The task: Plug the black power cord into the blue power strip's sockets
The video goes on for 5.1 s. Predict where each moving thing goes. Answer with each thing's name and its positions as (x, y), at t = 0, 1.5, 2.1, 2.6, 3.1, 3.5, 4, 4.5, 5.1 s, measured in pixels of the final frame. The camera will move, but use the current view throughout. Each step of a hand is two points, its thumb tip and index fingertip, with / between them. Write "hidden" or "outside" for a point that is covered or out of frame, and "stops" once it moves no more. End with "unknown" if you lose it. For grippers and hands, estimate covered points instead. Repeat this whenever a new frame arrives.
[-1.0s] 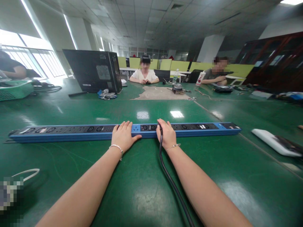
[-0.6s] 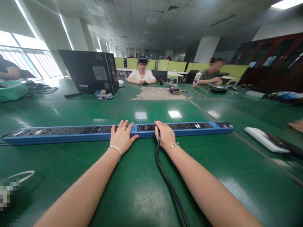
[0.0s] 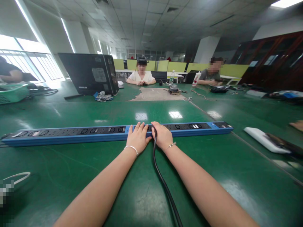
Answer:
black power cord: (155, 164) (195, 164) (205, 161) (225, 164) (222, 164) (237, 163) (234, 165) (230, 165) (230, 165)
right hand: (153, 128)/(151, 123) (185, 126)/(184, 121) (199, 120)/(197, 115) (211, 122)/(210, 119) (207, 125)/(205, 121) (224, 119)/(221, 115) (216, 123)/(214, 119) (214, 125)/(213, 121) (212, 121)/(209, 118)

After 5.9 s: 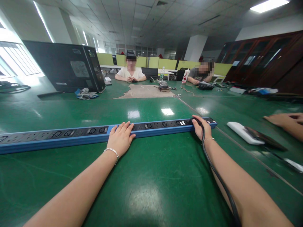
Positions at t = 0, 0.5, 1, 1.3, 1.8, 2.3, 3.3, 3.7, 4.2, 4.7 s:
black power cord: (209, 161) (194, 160) (189, 160) (189, 160) (183, 163) (177, 162) (157, 162) (156, 162) (145, 166) (144, 166)
right hand: (194, 120)/(193, 116) (176, 118)/(175, 115) (174, 119)/(173, 115) (174, 120)/(172, 116) (172, 123)/(171, 118) (163, 119)/(162, 115) (141, 121)/(141, 117) (140, 120)/(140, 117) (139, 125)/(139, 120) (142, 134)/(141, 119)

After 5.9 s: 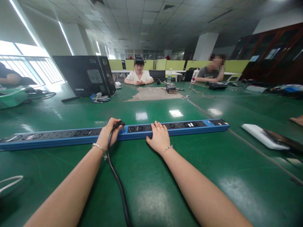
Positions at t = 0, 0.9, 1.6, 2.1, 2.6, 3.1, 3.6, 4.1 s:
black power cord: (111, 165) (115, 167) (79, 172) (79, 171) (82, 171) (83, 171) (103, 164) (111, 167)
left hand: (122, 125)/(120, 120) (126, 132)/(124, 128) (91, 129)/(88, 125) (95, 131)/(93, 126) (96, 134)/(95, 128) (95, 133)/(94, 128) (118, 127)/(116, 122) (124, 130)/(123, 126)

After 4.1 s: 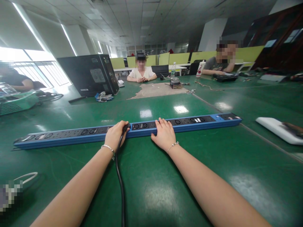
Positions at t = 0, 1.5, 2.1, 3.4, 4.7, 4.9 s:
black power cord: (117, 165) (124, 160) (162, 159) (161, 158) (198, 161) (206, 157)
right hand: (153, 133)/(156, 121) (129, 119)/(130, 114) (152, 121)/(152, 117) (157, 117)/(157, 111) (184, 121)/(182, 116) (198, 113)/(196, 109)

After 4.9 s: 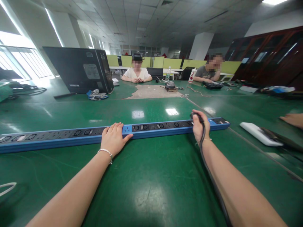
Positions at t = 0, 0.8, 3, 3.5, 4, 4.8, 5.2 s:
black power cord: (203, 158) (223, 160) (230, 161) (233, 160) (235, 159) (225, 164) (224, 165)
right hand: (196, 117)/(194, 113) (207, 118)/(205, 116) (213, 120)/(211, 117) unknown

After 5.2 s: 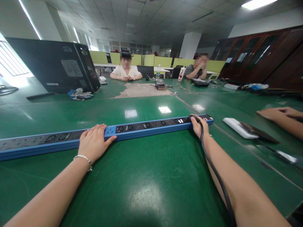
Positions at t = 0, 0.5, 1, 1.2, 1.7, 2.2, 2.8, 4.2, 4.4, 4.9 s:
black power cord: (208, 160) (195, 159) (189, 158) (187, 158) (181, 161) (181, 160) (159, 161) (144, 164) (146, 165) (143, 159)
left hand: (114, 136)/(106, 126) (114, 135)/(106, 126) (115, 135)/(106, 126) (115, 136)/(106, 126) (114, 136)/(106, 126) (115, 135)/(107, 126) (115, 135)/(107, 126) (139, 130)/(143, 122) (138, 128)/(142, 123) (142, 127)/(142, 124)
right hand: (192, 118)/(190, 116) (177, 117)/(176, 113) (173, 118)/(172, 114) (172, 119)/(170, 115) (171, 122)/(170, 118) (168, 117)/(167, 115) (140, 122)/(140, 118) (143, 136)/(140, 123) (146, 136)/(142, 124) (146, 135)/(144, 123)

